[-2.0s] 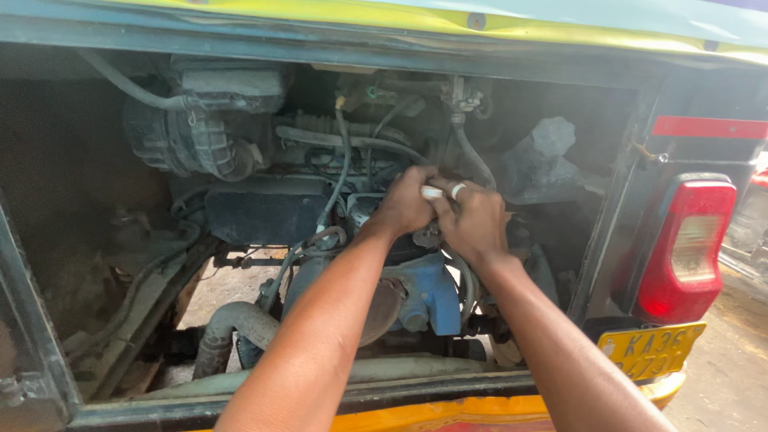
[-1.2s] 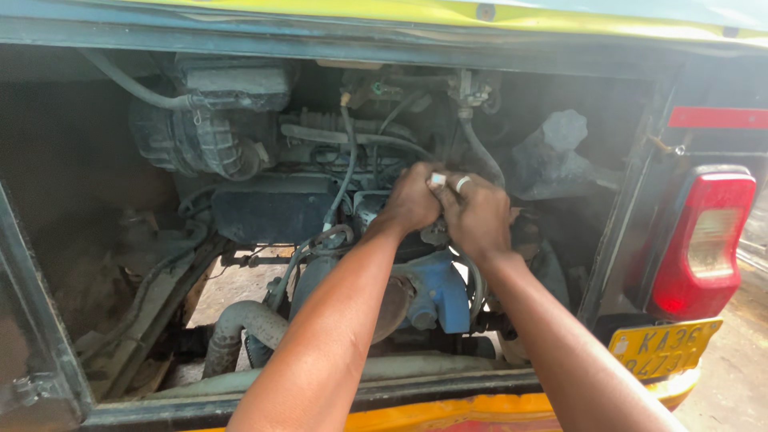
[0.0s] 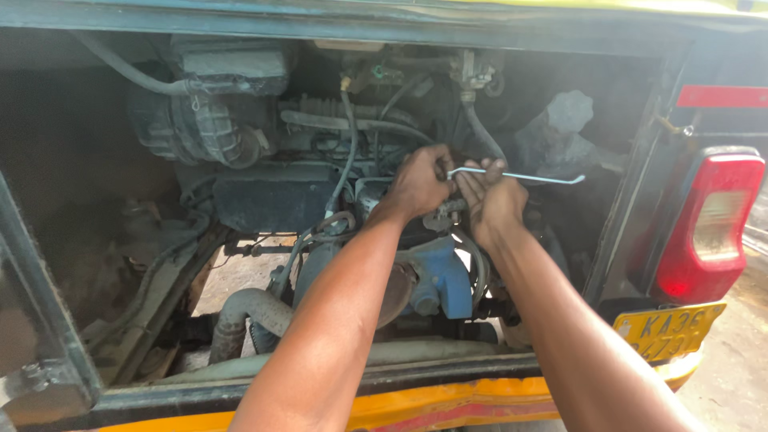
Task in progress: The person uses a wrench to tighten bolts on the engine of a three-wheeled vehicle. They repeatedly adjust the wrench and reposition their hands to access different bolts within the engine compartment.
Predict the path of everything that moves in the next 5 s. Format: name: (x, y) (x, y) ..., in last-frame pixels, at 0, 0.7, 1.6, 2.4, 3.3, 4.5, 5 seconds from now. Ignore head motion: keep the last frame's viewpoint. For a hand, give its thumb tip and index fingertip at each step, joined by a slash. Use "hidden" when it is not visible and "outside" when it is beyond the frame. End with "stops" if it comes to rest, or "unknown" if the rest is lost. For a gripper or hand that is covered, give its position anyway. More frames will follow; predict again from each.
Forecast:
silver offset ring wrench: (516, 176) (480, 169) (462, 181) (518, 180) (446, 174) (440, 147) (435, 150)
left hand: (454, 187)/(449, 173) (451, 178)/(451, 163) (441, 183)/(448, 167) (453, 189)/(443, 176) (451, 181)/(449, 171) (449, 188)/(441, 161) (448, 191)/(442, 143)
right hand: (499, 160)/(482, 163) (449, 166)/(454, 163) (444, 173)/(436, 163) (495, 165)/(482, 165) (441, 182)/(443, 170) (452, 175)/(470, 159) (455, 177)/(457, 170)

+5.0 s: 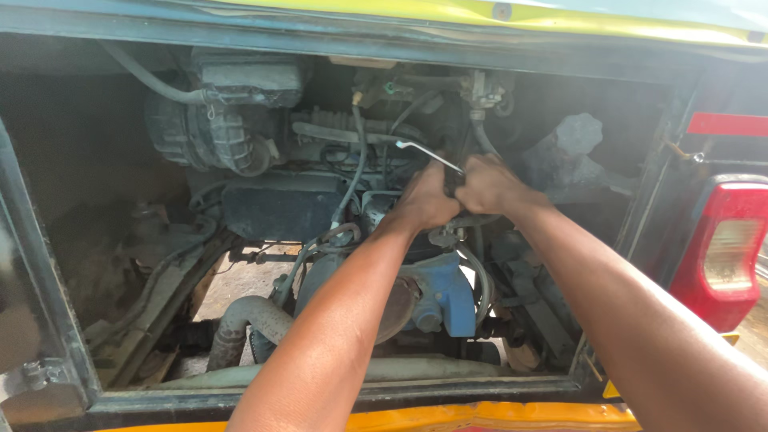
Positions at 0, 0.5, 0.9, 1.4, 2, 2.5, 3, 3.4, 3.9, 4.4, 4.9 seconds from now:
silver offset ring wrench: (444, 162) (483, 121) (508, 139) (454, 153) (522, 178) (512, 153) (431, 170) (529, 172) (451, 168) (523, 156) (467, 177)
left hand: (455, 202)/(451, 155) (458, 204)/(454, 184) (462, 197)/(458, 184) (459, 196)/(453, 184) (453, 194)/(449, 187) (457, 198)/(456, 183) (463, 194)/(460, 181) (458, 200)/(455, 184) (460, 189)/(455, 173) stops
right hand: (463, 189)/(465, 182) (473, 139)/(468, 150) (489, 144)/(496, 141) (467, 176)/(450, 168) (519, 172)/(524, 165) (491, 155)/(500, 143) (434, 178)/(433, 163) (520, 163)/(518, 162) (446, 182)/(447, 172) (502, 153)/(497, 153) (455, 181)/(451, 179)

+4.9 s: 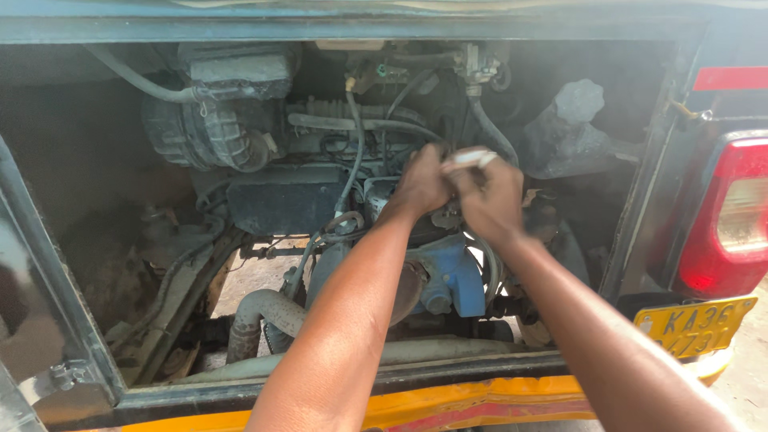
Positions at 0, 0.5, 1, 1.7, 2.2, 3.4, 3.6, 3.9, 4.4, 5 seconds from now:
silver offset ring wrench: (464, 161) (535, 140) (427, 160) (539, 137) (535, 166) (534, 164) (534, 140) (422, 151) (541, 154) (424, 152)
right hand: (453, 166)/(449, 164) (510, 134)/(505, 136) (430, 168)/(429, 152) (513, 129)/(509, 131) (527, 154)/(512, 148) (529, 154)/(511, 155) (509, 130)/(505, 131) (433, 168)/(438, 159) (528, 146)/(515, 145) (427, 163)/(432, 149)

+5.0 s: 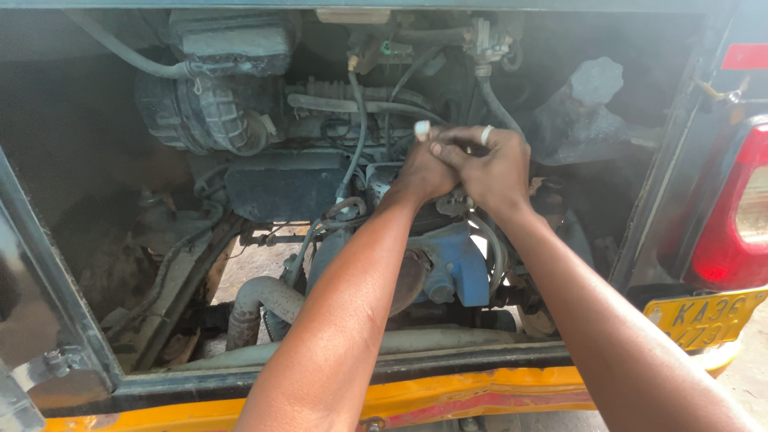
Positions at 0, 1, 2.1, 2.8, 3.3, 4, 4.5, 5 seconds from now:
silver offset ring wrench: (433, 134) (481, 127) (531, 136) (476, 135) (547, 123) (566, 133) (494, 135) (548, 150)
left hand: (470, 152)/(471, 138) (469, 155)/(470, 134) (461, 167)/(464, 146) (479, 156)/(467, 124) (473, 165)/(467, 144) stops
right hand: (437, 146)/(442, 131) (464, 138)/(467, 133) (496, 134)/(490, 129) (466, 147)/(463, 146) (508, 119)/(503, 120) (532, 121)/(525, 121) (471, 135)/(474, 126) (538, 136)/(517, 137)

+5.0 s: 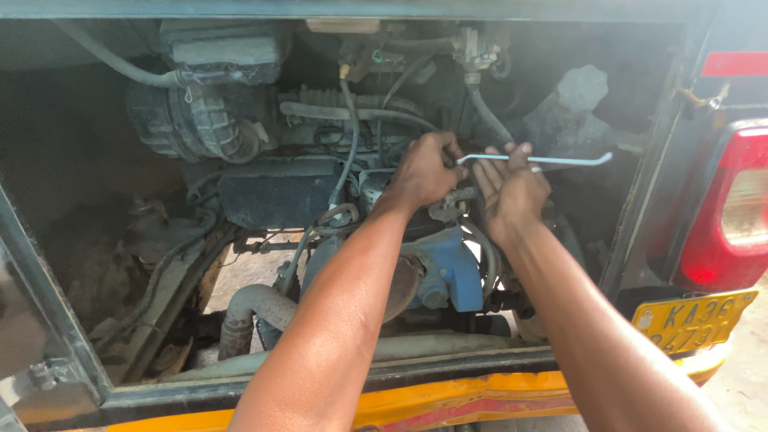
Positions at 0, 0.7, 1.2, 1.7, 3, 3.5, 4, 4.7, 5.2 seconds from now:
silver offset ring wrench: (534, 160) (476, 142) (540, 133) (496, 150) (529, 161) (445, 177) (531, 162) (466, 150) (496, 137)
left hand: (464, 174)/(456, 159) (459, 175)/(454, 152) (460, 178)/(457, 155) (465, 163)/(454, 141) (460, 170)/(454, 158) (457, 170)/(457, 152) (462, 174)/(454, 163) (463, 163)/(448, 132) (462, 175)/(456, 148)
right hand: (524, 146)/(504, 147) (453, 154)/(451, 153) (507, 128)/(497, 128) (465, 154)/(463, 148) (528, 146)/(500, 142) (451, 173)/(442, 157) (528, 146)/(504, 146) (456, 155)/(451, 148) (464, 142)/(463, 140)

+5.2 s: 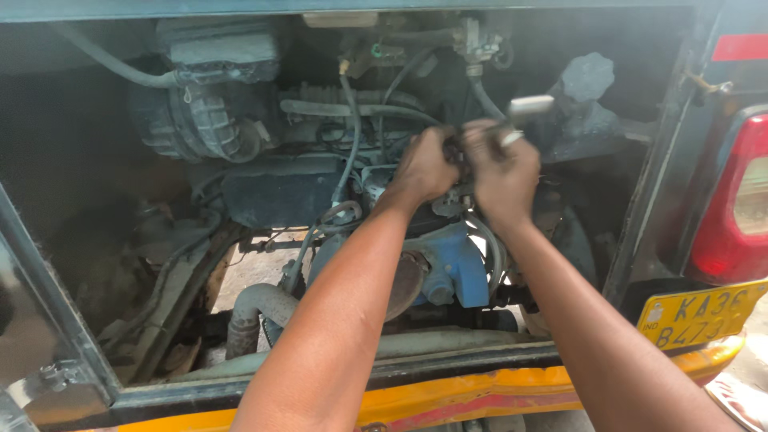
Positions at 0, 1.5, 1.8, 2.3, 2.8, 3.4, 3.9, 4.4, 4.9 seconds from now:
silver offset ring wrench: (502, 125) (446, 153) (541, 154) (545, 119) (536, 105) (541, 119) (458, 169) (552, 146) (454, 165)
left hand: (467, 165)/(461, 138) (467, 163)/(469, 152) (468, 165)/(465, 150) (466, 167)/(459, 136) (463, 167)/(462, 147) (463, 167)/(464, 143) (454, 154)/(458, 124) (461, 168)/(462, 147) (446, 159)/(456, 152)
right hand: (469, 131)/(468, 129) (440, 157)/(451, 144) (534, 138)/(508, 140) (502, 114)/(504, 111) (486, 104)/(513, 102) (503, 119)/(518, 114) (445, 162)/(458, 149) (534, 130)/(515, 134) (442, 157)/(438, 141)

